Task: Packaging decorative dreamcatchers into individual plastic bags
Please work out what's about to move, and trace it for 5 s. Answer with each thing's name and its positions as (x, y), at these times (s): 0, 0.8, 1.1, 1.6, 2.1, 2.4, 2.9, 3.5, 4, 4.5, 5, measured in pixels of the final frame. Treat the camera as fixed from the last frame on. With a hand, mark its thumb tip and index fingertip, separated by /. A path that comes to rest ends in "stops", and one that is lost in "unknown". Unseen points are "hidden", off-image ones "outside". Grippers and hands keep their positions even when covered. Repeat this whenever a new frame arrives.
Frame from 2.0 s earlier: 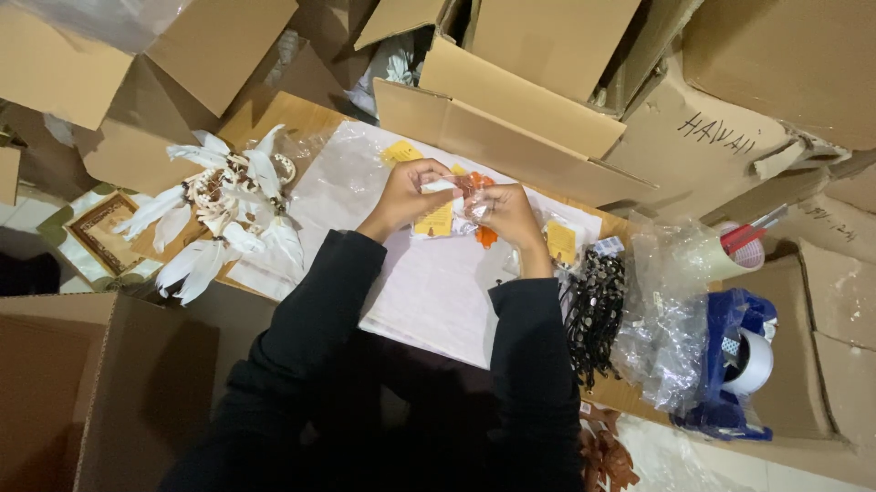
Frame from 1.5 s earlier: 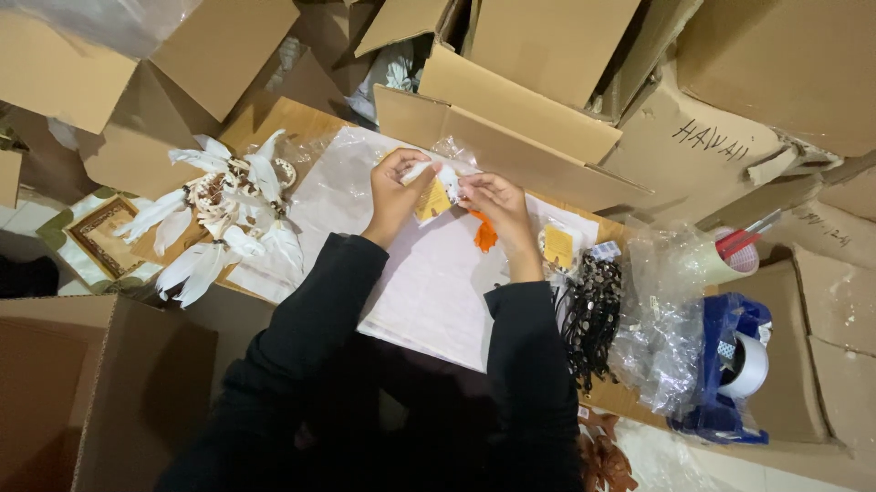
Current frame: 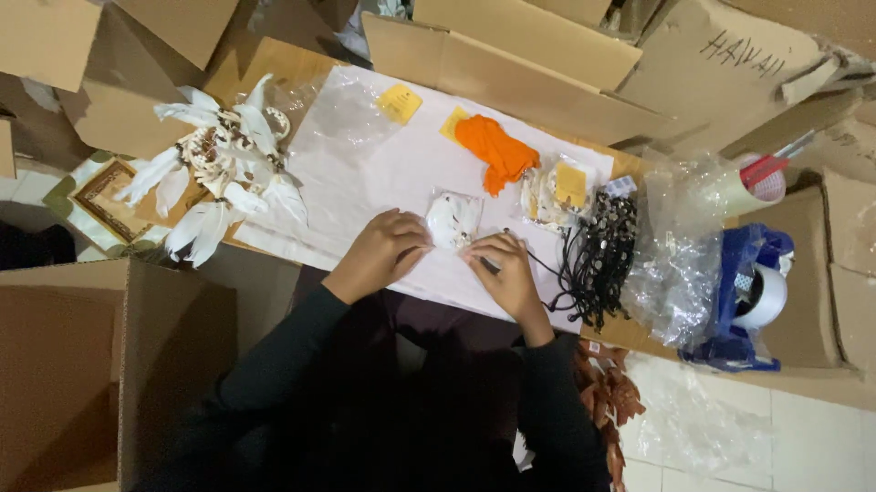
clear bag with white dreamcatcher and yellow label: (452, 221) (446, 222) (448, 223) (443, 230) (444, 232) (445, 233) (442, 237) (433, 245) (426, 321) (438, 313) (578, 213)
left hand: (429, 249)/(429, 249) (434, 236)/(421, 242) (426, 234)/(420, 223) (421, 232)/(430, 225) (421, 239)/(429, 224) (425, 248)/(433, 239) (420, 250)/(431, 224) (427, 236)/(431, 233) (427, 258)/(427, 262) (438, 249)/(438, 241) (434, 238)/(436, 228)
right hand: (470, 259)/(465, 258) (467, 243)/(476, 251) (473, 247)/(482, 250) (465, 254)/(450, 239) (473, 265)/(468, 236) (443, 265)/(448, 238) (448, 255)/(453, 226) (462, 250)/(454, 240) (471, 281)/(462, 281) (465, 271)/(468, 269) (597, 188)/(624, 178)

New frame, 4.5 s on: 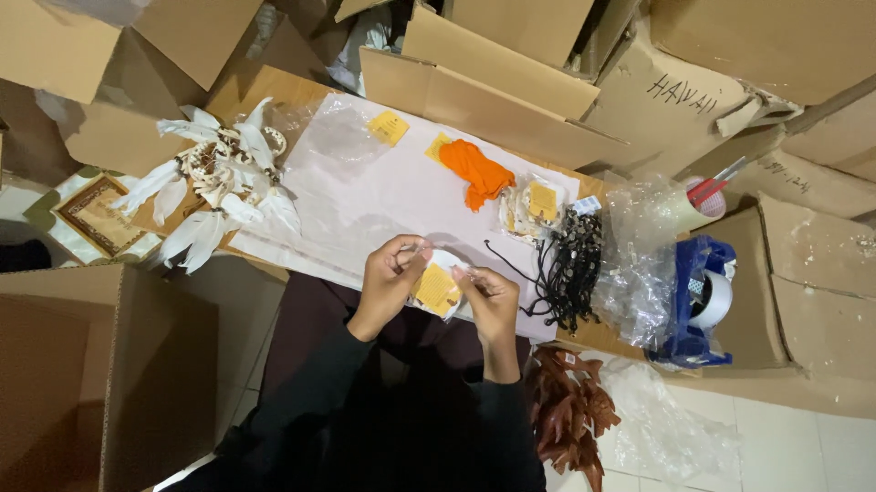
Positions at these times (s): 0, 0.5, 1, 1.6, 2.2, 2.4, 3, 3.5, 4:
clear bag with white dreamcatcher and yellow label: (438, 286) (551, 213) hidden hidden hidden hidden (565, 206) stops
white feathered dreamcatcher: (263, 145) (263, 145) (263, 145) (263, 145) (263, 145) (263, 145) (295, 128) (303, 132) (344, 170)
left hand: (428, 252)/(428, 245) (424, 245)/(425, 235) (425, 252)/(423, 245) (429, 253)/(427, 246) (432, 257)/(429, 252) (432, 257)/(429, 250) (443, 260)/(439, 251) (452, 263)/(447, 259) (401, 233)/(367, 213)
right hand: (453, 273)/(455, 271) (567, 199)/(590, 191) (529, 189)/(536, 170) (520, 198)/(528, 177) (522, 197)/(538, 174) (519, 190)/(549, 165) (298, 195)/(304, 160) (342, 133)/(340, 135) (400, 118)/(398, 121)

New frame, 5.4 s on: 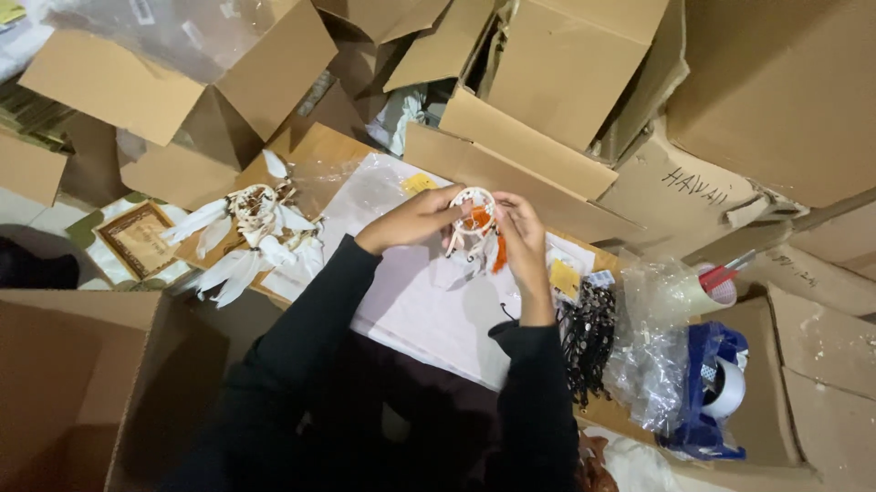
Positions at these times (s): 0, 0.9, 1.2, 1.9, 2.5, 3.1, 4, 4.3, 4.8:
white feathered dreamcatcher: (472, 224) (488, 200) (490, 201) (467, 193) (465, 193) (477, 221) (467, 229) (476, 222) (460, 234)
orange cloth: (493, 241) (493, 241) (493, 241) (491, 213) (527, 202) (505, 223) (490, 211) (500, 225) (484, 206)
left hand: (472, 204)/(476, 213) (466, 196)/(468, 203) (463, 194)/(465, 200) (450, 182)/(461, 179) (450, 178)/(458, 179) (473, 201)/(482, 204) (473, 206)/(479, 212) (478, 218)/(484, 203) (473, 218)/(476, 219)
right hand: (496, 211)/(493, 194) (502, 201)/(504, 195) (503, 201)/(507, 196) (506, 199)/(505, 193) (529, 205)/(549, 188) (519, 201)/(521, 191) (489, 204)/(490, 191) (512, 204)/(514, 193) (474, 211)/(479, 194)

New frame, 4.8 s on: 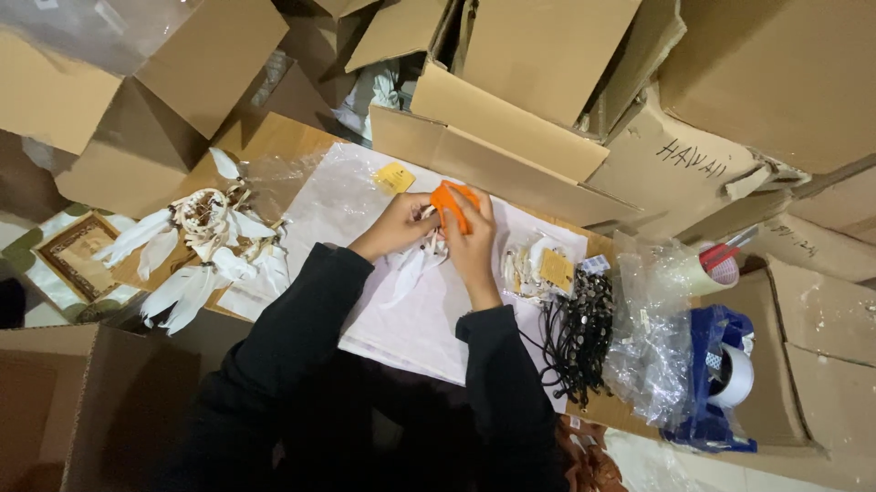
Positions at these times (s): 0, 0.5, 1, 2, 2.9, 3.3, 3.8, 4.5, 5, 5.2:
white feathered dreamcatcher: (433, 235) (433, 223) (436, 191) (429, 226) (429, 237) (448, 219) (435, 217) (440, 202) (441, 203) (455, 215)
orange cloth: (456, 206) (458, 220) (493, 225) (451, 233) (452, 220) (478, 227) (461, 229) (462, 225) (476, 228) (466, 235)
left hand: (447, 216)/(449, 218) (444, 206)/(457, 200) (434, 185)/(442, 177) (448, 208)/(454, 209) (448, 219)/(454, 214) (452, 209)/(461, 209) (445, 197)/(450, 204) (438, 192)/(445, 192) (427, 185)/(442, 186) (443, 207)/(457, 195)
right hand: (447, 209)/(451, 190) (461, 201)/(470, 181) (516, 195)/(526, 182) (465, 194)/(463, 188) (447, 208)/(448, 185) (500, 195)/(505, 177) (470, 207)/(487, 191) (456, 199)/(473, 182) (509, 203)/(517, 189) (488, 198)/(490, 180)

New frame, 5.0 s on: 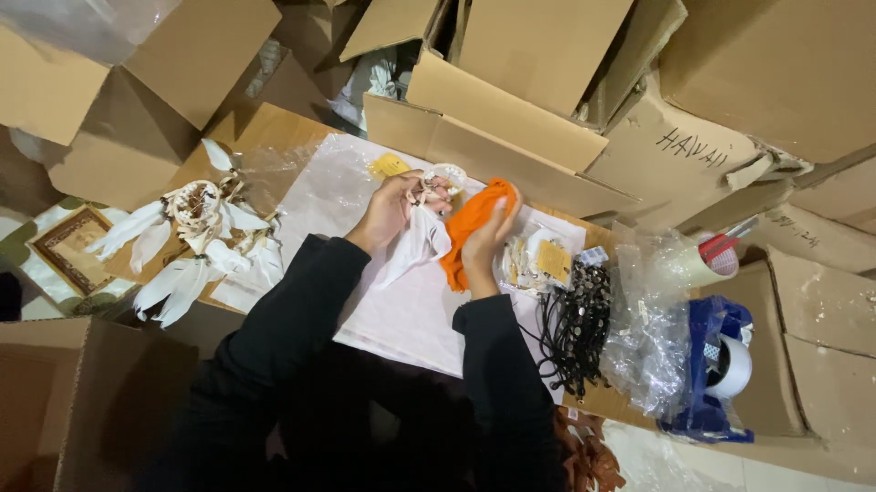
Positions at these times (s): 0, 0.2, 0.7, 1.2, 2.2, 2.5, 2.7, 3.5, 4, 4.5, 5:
white feathered dreamcatcher: (437, 195) (451, 208) (442, 211) (438, 213) (437, 196) (439, 212) (436, 209) (442, 213) (441, 206) (437, 214) (438, 213)
left hand: (423, 177)/(438, 178) (438, 200)/(453, 188) (444, 202)/(451, 203) (444, 205)/(449, 199) (435, 187)/(441, 183) (450, 204)/(453, 203) (444, 200)/(448, 196) (446, 208)/(451, 205) (442, 197)/(448, 189) (445, 210)/(453, 194) (446, 208)/(456, 192)
right hand: (506, 196)/(514, 182) (484, 190)/(487, 173) (469, 184)/(467, 184) (457, 189)/(458, 178) (491, 188)/(492, 179) (465, 186)/(465, 178) (467, 190)/(468, 175) (465, 188)/(472, 189) (509, 200)/(515, 185) (460, 197)/(458, 187) (453, 199)/(460, 187)

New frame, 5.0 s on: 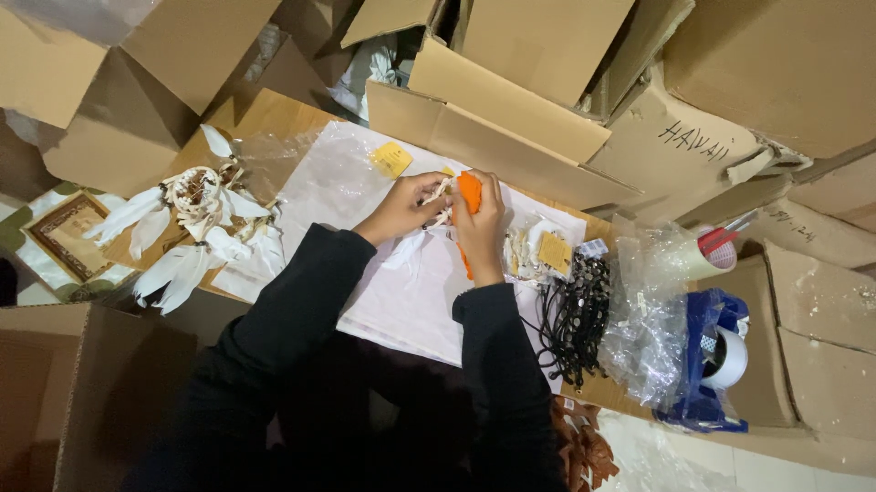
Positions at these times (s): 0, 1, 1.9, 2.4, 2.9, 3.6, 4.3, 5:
white feathered dreamcatcher: (441, 204) (438, 198) (440, 187) (442, 198) (429, 170) (439, 191) (440, 198) (436, 191)
left hand: (449, 199)/(459, 182) (447, 186)/(454, 167) (440, 179)/(443, 162) (445, 191)/(452, 173) (426, 161)/(429, 144) (443, 179)/(447, 171) (443, 188)/(451, 177) (433, 171)/(444, 171)
right hand: (456, 190)/(464, 177) (471, 190)/(469, 169) (464, 191)/(468, 164) (468, 184)/(476, 172) (471, 186)/(486, 168) (492, 179)/(494, 163) (478, 189)/(482, 175) (490, 185)/(491, 166)

